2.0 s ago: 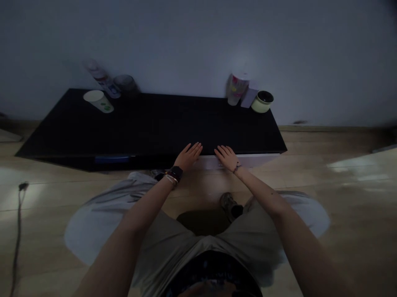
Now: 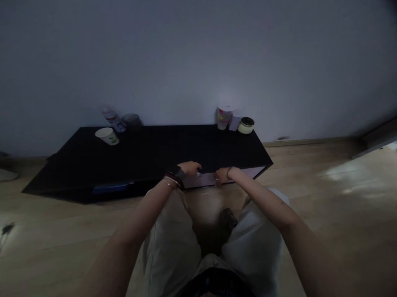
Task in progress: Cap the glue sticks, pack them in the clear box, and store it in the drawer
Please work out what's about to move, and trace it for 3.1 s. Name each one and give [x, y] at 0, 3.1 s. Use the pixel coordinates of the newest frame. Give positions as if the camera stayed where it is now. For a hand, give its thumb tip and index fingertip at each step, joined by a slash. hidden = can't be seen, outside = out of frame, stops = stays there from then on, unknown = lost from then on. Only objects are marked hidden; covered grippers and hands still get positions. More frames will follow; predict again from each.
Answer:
left hand: [200, 174]/[202, 169] [207, 172]/[210, 161]
right hand: [216, 183]/[213, 177] [198, 199]/[196, 201]

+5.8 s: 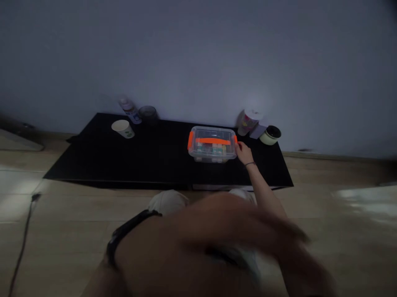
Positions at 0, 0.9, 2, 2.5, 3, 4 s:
clear box with orange latches: [213, 149] [210, 151] [200, 150] [200, 149] [196, 147] [187, 141]
clear lid with orange handle: [213, 141] [211, 141] [251, 150] stops
green glue stick: hidden hidden [206, 151] [206, 151] [200, 151] [200, 204]
white glue cap: hidden hidden [205, 144] [205, 144] [196, 140] hidden
left hand: [218, 229]/[235, 183] [190, 144]/[190, 145] [175, 150]/[177, 155] [188, 168]/[190, 161] [190, 167]/[196, 164] [202, 195]/[203, 212]
right hand: [236, 143]/[236, 143] [216, 145]/[217, 140] [252, 150]/[255, 152] [226, 144]/[227, 142] [195, 148]/[198, 142] unknown

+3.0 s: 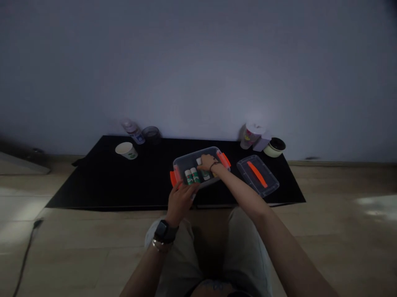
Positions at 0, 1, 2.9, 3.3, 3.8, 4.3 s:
clear box with orange latches: [199, 168] [191, 164] [184, 162] stops
green glue stick: [204, 172] [206, 242] [239, 169] stops
yellow glue stick: [216, 171] [216, 171] [195, 149] [214, 177] [223, 216] hidden
white glue cap: [199, 161] hidden hidden hidden [232, 172] [232, 172]
yellow glue cap: [214, 166] [214, 166] [193, 147] [219, 172] [225, 212] hidden
left hand: [194, 190]/[200, 185] [208, 226]/[211, 245] [186, 183]/[190, 175] [208, 188]/[207, 177] [222, 219]/[227, 220] unknown

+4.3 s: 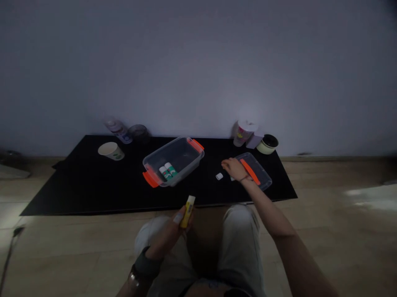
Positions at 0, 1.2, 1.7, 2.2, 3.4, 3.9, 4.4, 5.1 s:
green glue stick: [171, 170] [171, 170] [172, 163] [173, 154] [197, 202] [199, 175] [199, 170] [199, 170]
green glue stick: [166, 173] [166, 173] [166, 173] [166, 173] [166, 173] [166, 173] [183, 179] [205, 187]
white glue cap: [167, 166] [167, 166] [167, 157] [166, 148] [217, 157] [215, 159] stops
white glue cap: [162, 169] [162, 169] [162, 169] [162, 169] [162, 169] [162, 169] [184, 173] [214, 178]

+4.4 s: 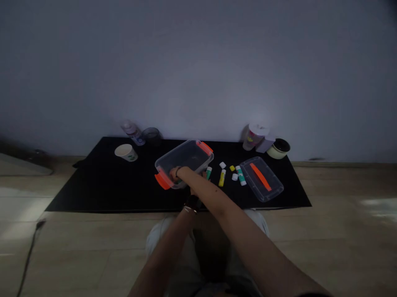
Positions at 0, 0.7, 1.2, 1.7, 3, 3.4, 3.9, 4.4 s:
green glue stick: [193, 182] [216, 191] [223, 214] hidden [215, 177] stops
white glue cap: [195, 176] [224, 182] [231, 204] [230, 171] stops

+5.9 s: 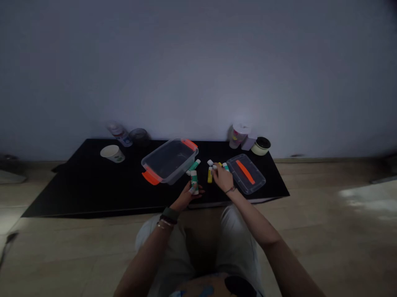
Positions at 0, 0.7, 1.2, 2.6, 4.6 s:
green glue stick: [194, 181] [201, 189] [204, 199] [207, 192] hidden
white glue cap: hidden [212, 175] [211, 190] [211, 186] hidden
left hand: [199, 184]/[198, 184] [201, 189]/[204, 193] [202, 193]/[211, 199] [212, 193]/[209, 195] [174, 172]/[172, 168]
right hand: [212, 173]/[212, 166] [208, 179]/[213, 175] [211, 184]/[215, 185] [209, 178]/[212, 185] [221, 184]/[217, 183]

